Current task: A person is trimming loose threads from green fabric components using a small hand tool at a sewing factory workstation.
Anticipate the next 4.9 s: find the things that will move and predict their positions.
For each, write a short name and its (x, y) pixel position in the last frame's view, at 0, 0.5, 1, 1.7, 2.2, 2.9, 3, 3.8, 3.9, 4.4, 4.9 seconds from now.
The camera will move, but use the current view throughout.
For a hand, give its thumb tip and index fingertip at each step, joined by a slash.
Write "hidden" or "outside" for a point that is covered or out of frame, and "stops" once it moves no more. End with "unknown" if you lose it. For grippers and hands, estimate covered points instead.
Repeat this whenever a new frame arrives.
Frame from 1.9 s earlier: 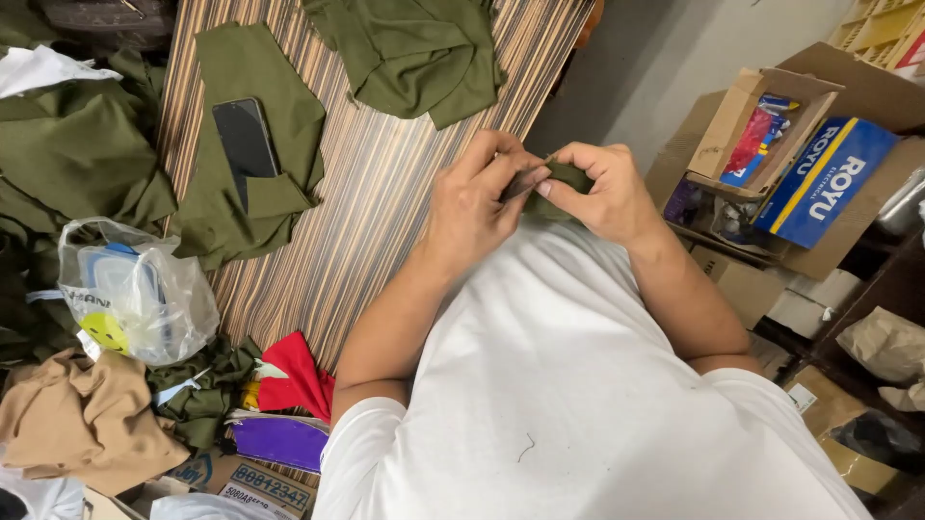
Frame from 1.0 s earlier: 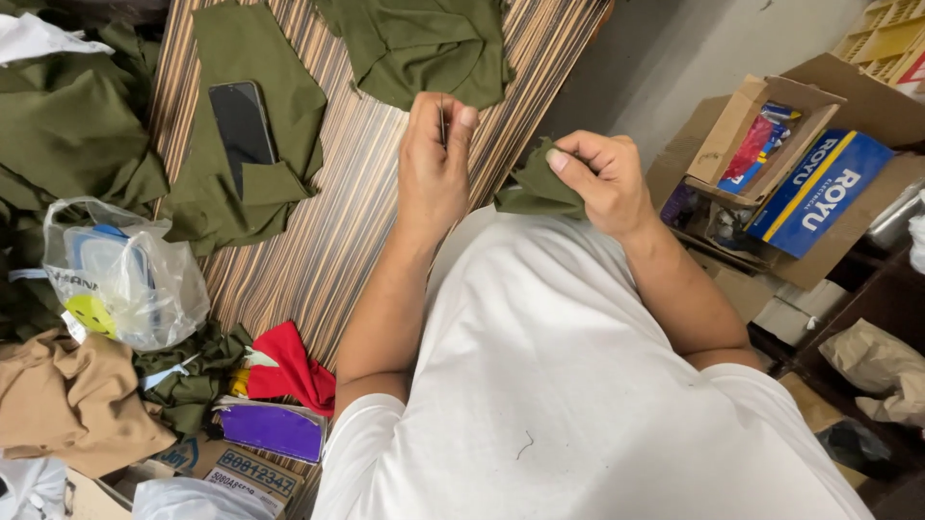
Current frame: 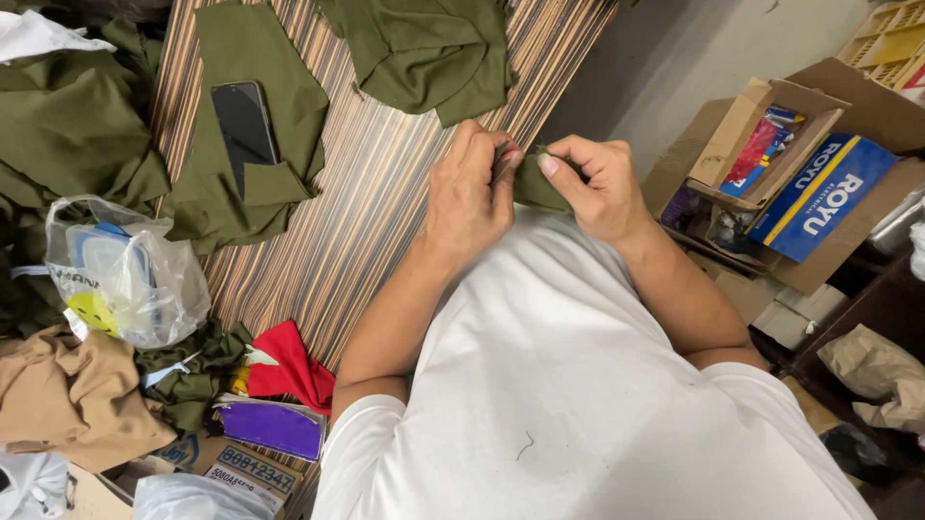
green tapered fabric piece: (541, 183) (532, 187) (557, 209) (569, 230) (559, 247) (556, 264) (548, 268) (540, 253) (533, 252) (537, 246) (555, 194)
small thread snips: (499, 165) (464, 143) (469, 189) (530, 192) (509, 213) (430, 243) (443, 242) (452, 259) (459, 262) (463, 264) (503, 287)
left hand: (515, 152)/(511, 155) (481, 133)/(486, 141) (497, 187)/(499, 189) (569, 190)/(567, 184) (552, 212)/(547, 215) (424, 197)/(442, 230) (476, 242)/(483, 228) (492, 254)/(490, 256) (497, 261)/(496, 267) (499, 249)/(504, 246) (540, 267)/(540, 266)
right hand: (549, 156)/(546, 175) (543, 161)/(547, 183) (569, 165)/(566, 181) (581, 193)/(577, 208) (571, 217)/(565, 234) (556, 248)/(550, 245) (549, 248)/(540, 245) (558, 228)/(569, 228) (556, 234)/(560, 230) (583, 207)/(571, 206) (588, 161)/(584, 137)

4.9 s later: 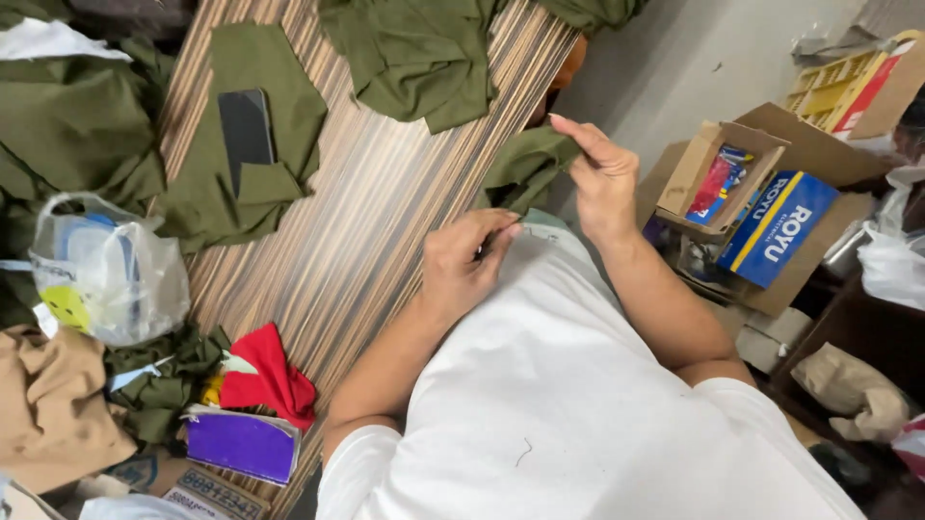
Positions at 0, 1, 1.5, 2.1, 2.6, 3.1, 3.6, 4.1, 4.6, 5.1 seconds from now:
green tapered fabric piece: (529, 168) (539, 107) (520, 139) (517, 120) (527, 163) (521, 161) (527, 158) (526, 169) (547, 169) (545, 158)
small thread snips: (484, 247) (507, 152) (451, 160) (486, 144) (490, 141) (439, 124) (486, 140) (442, 122) (346, 132) (478, 141)
left hand: (517, 228)/(518, 225) (530, 137)/(533, 140) (486, 133)/(487, 172) (521, 132)/(520, 138) (502, 152)/(498, 145) (471, 113)/(468, 120) (501, 131)/(498, 132) (446, 105)/(456, 112) (356, 97)/(357, 114) (514, 130)/(512, 133)
right hand: (558, 145)/(554, 123) (553, 108)/(552, 93) (554, 112)/(546, 110) (539, 130)/(553, 125) (522, 175)/(520, 158) (518, 143)/(521, 147) (510, 156)/(517, 154) (510, 156)/(526, 154) (533, 152)/(546, 150) (529, 157)/(537, 150)

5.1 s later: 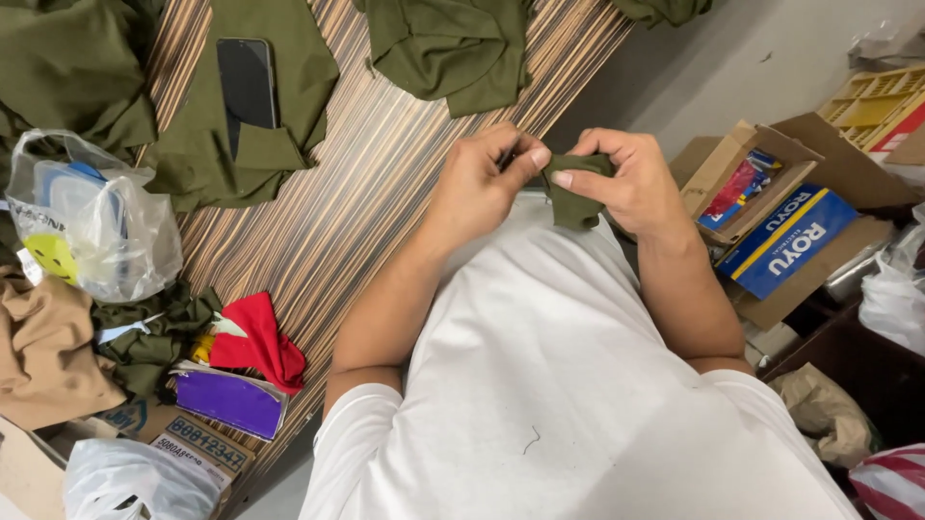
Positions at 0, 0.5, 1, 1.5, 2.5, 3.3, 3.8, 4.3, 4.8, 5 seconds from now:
green tapered fabric piece: (575, 188) (571, 192) (571, 186) (549, 149) (503, 126) (534, 149) (499, 155) (339, 134) (355, 207) (350, 216)
small thread snips: (506, 160) (498, 171) (502, 169) (535, 160) (367, 131) (490, 128) (473, 124) (227, 232) (321, 331) (306, 331)
left hand: (547, 155)/(545, 158) (552, 166)/(540, 144) (557, 171)/(535, 162) (592, 174)/(552, 147) (388, 138)/(379, 104) (547, 128)/(535, 107) (512, 109)/(503, 128) (174, 205)/(202, 204) (329, 313)/(338, 319) (310, 311)/(314, 323)
right hand: (557, 180)/(567, 173) (551, 181)/(561, 172) (561, 164)/(557, 151) (578, 130)/(568, 128) (620, 78)/(589, 77) (578, 118)/(555, 126) (518, 177)/(538, 88) (541, 124)/(499, 89) (453, 170)/(427, 167) (385, 162)/(370, 155)

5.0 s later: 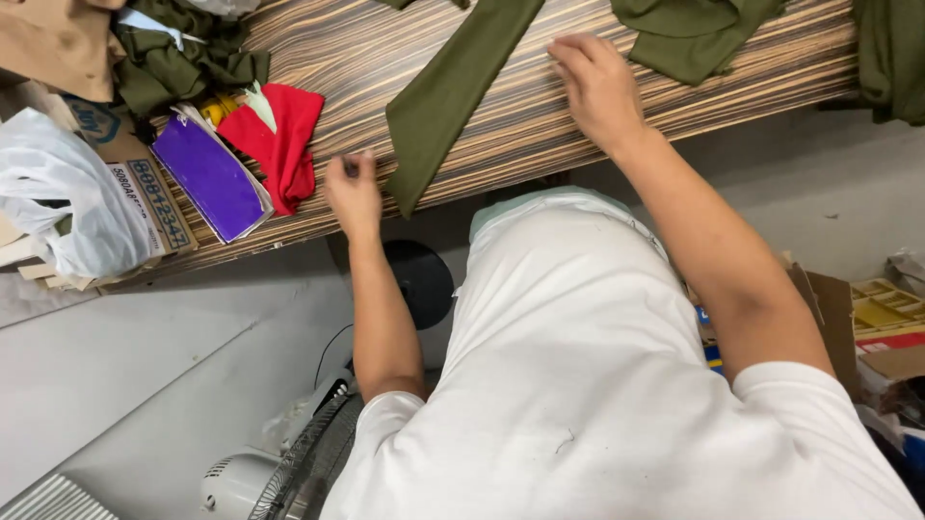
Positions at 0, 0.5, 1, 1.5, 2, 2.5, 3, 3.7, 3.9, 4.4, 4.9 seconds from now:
green tapered fabric piece: (451, 94) (446, 86) (408, 137) (420, 103) (418, 97) (414, 87) (414, 87) (414, 87) (414, 87) (414, 87) (397, 47)
small thread snips: (350, 169) (367, 170) (288, 144) (325, 134) hidden hidden hidden hidden hidden hidden hidden
purple spiral notebook: (211, 176) (211, 176) (211, 176) (211, 176) (211, 176) (221, 171) (136, 182) (347, 122) (334, 119) stops
red cloth scrap: (277, 140) (277, 140) (277, 140) (277, 140) (267, 134) (267, 150) (267, 150) (263, 145) (253, 159) (263, 159) (263, 159)
left hand: (367, 153)/(360, 167) (382, 159)/(375, 156) (319, 141)/(304, 138) (356, 127)/(342, 113) (307, 147)/(268, 139) (242, 177)/(198, 198) (118, 226)/(103, 232) (303, 129)/(292, 131) (288, 124)/(278, 115) (579, 75)/(587, 58) (372, 37)/(348, 29)
right hand: (556, 62)/(550, 44) (516, 50)/(526, 57) (490, 64)/(493, 48) (431, 121)/(443, 69) (358, 150)/(355, 95) (342, 137)/(340, 88) (334, 144)/(342, 85) (450, 121)/(491, 75) (515, 114)/(551, 72) (719, 49)/(729, 45) outside

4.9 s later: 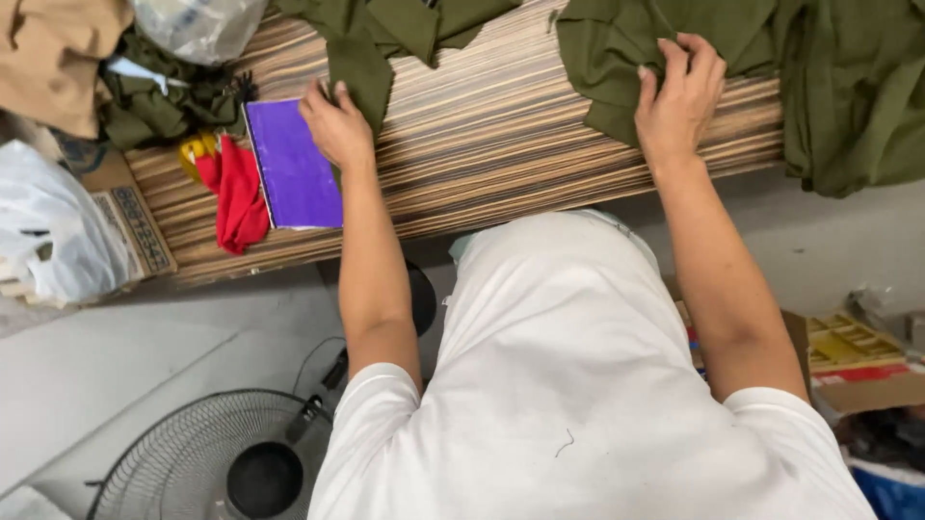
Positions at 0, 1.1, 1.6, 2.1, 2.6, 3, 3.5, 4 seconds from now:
green tapered fabric piece: (361, 94) (396, 156) (398, 147) stops
small thread snips: hidden hidden hidden (364, 79) (355, 86) (344, 88) (317, 64) (305, 48)
green fabric panel with folded corner: (412, 20) (412, 20) (381, 9) outside outside outside outside outside
left hand: (337, 86)/(314, 78) (461, 181)/(445, 181) (423, 38)/(402, 38) (381, 70)/(380, 75) (375, 78)/(363, 72) (361, 82)/(352, 77) (331, 56)/(323, 53) (319, 51)/(302, 35)
right hand: (649, 64)/(663, 46) (655, 90)/(663, 88) (495, 101)/(493, 90) outside (451, 6)/outside outside outside outside

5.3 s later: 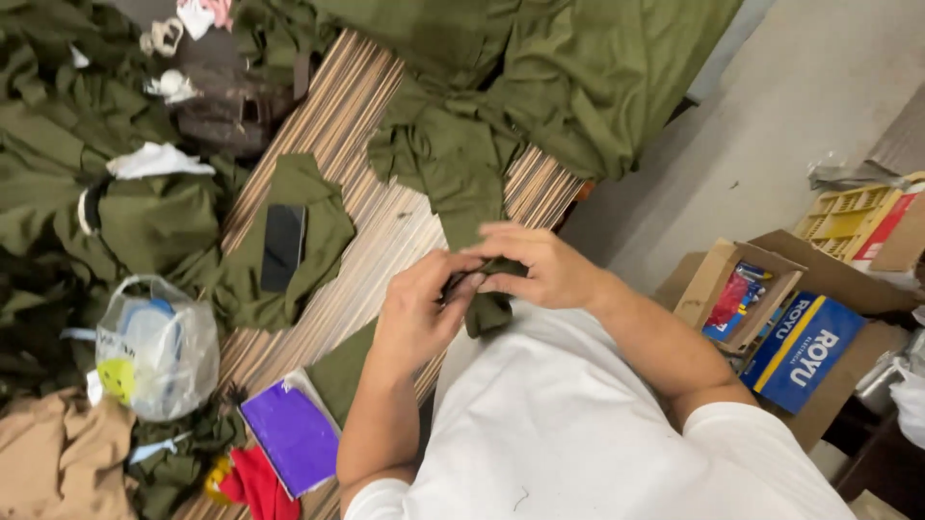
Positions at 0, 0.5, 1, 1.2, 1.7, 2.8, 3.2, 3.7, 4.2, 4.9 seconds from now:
small thread snips: (452, 285) (487, 265) (535, 234) (539, 203) (521, 230) (513, 241) (522, 224) (509, 206) (499, 207) (528, 236)
small green fabric piece: (491, 296) (542, 271) (581, 281) (589, 270) (593, 249) (564, 253) (590, 232) (564, 231) stops
left hand: (479, 281)/(482, 264) (513, 264)/(512, 258) (567, 232)/(565, 230) (571, 210)/(555, 187) (544, 228)/(561, 204) (544, 241)/(542, 230) (548, 218)/(550, 214) (534, 204)/(537, 195) (525, 202)/(522, 194) (547, 231)/(549, 189)
right hand: (482, 283)/(469, 254) (537, 262)/(536, 258) (571, 267)/(564, 271) (575, 257)/(573, 248) (578, 243)/(580, 210) (542, 256)/(554, 185) (601, 221)/(613, 207) (588, 211)/(582, 214) (598, 192)/(570, 198) (580, 203)/(565, 201)

